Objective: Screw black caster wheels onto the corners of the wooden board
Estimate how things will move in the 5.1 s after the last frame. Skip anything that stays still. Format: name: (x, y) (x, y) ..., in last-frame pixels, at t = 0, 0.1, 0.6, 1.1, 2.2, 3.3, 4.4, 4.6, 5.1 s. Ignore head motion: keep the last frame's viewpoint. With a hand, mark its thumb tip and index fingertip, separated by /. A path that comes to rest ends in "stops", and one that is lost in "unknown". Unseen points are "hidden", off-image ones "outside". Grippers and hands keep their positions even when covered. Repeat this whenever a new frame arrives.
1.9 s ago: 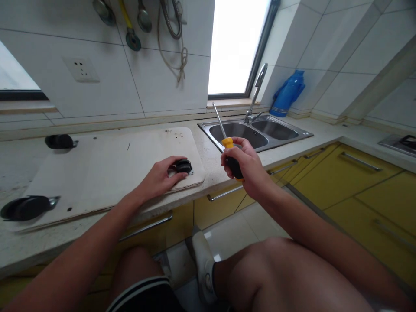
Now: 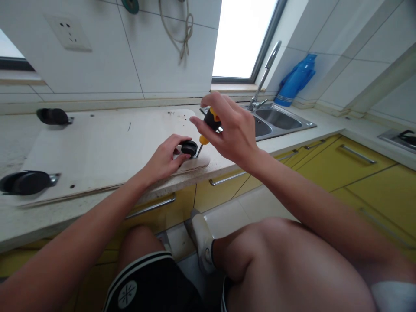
yellow and black screwdriver: (207, 132) (204, 130) (205, 131) (205, 132) (214, 113) (204, 113) (205, 117) (200, 114) (200, 114)
right hand: (192, 118)/(198, 111) (190, 119)/(190, 111) (194, 120)/(196, 110) (189, 121)/(191, 112) (201, 103)/(206, 100) (207, 63)/(210, 90) (193, 104)/(199, 97) (192, 111)/(195, 97) (195, 109)/(196, 97)

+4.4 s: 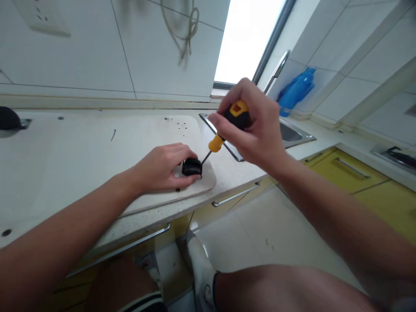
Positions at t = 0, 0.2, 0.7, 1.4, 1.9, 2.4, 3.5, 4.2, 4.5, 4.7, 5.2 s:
yellow and black screwdriver: (222, 134) (216, 130) (214, 129) (201, 126) (201, 123) (223, 104) (221, 124) (235, 138) (247, 149) (238, 147) (231, 147)
right hand: (209, 116)/(215, 106) (207, 126)/(209, 106) (209, 122)/(208, 105) (194, 142)/(189, 141) (191, 135)/(190, 135) (217, 101)/(211, 105) (215, 114)/(215, 122) (232, 126)/(229, 134) (256, 135)/(243, 147) (245, 129)/(235, 144) (231, 132)/(226, 146)

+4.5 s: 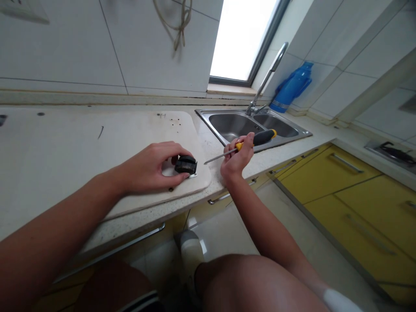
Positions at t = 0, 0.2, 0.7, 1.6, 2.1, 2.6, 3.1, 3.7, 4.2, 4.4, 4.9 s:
yellow and black screwdriver: (243, 146) (233, 143) (226, 143) (226, 144) (228, 144) (230, 142) (218, 139) (201, 139) (191, 146) (190, 140) (195, 146)
right hand: (252, 130)/(239, 143) (241, 125)/(231, 141) (226, 128)/(222, 142) (231, 125)/(222, 142) (231, 126)/(224, 142) (229, 126)/(222, 144) (188, 139)/(189, 149) (192, 92)/(206, 99) (209, 102)/(189, 119) (215, 108)/(185, 103) (172, 109)/(188, 85)

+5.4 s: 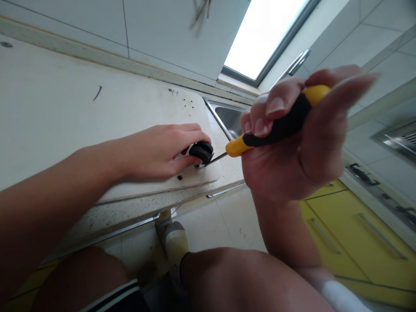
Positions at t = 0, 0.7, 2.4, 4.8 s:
yellow and black screwdriver: (265, 134) (268, 137) hidden (264, 160)

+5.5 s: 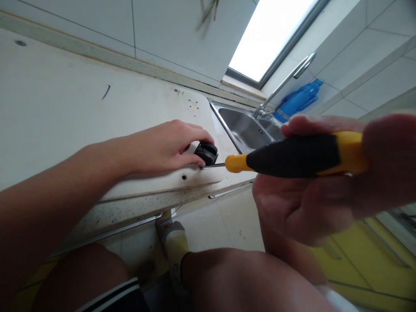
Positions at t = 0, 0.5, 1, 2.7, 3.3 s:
yellow and black screwdriver: (273, 159) (273, 157) (277, 158) hidden (237, 160)

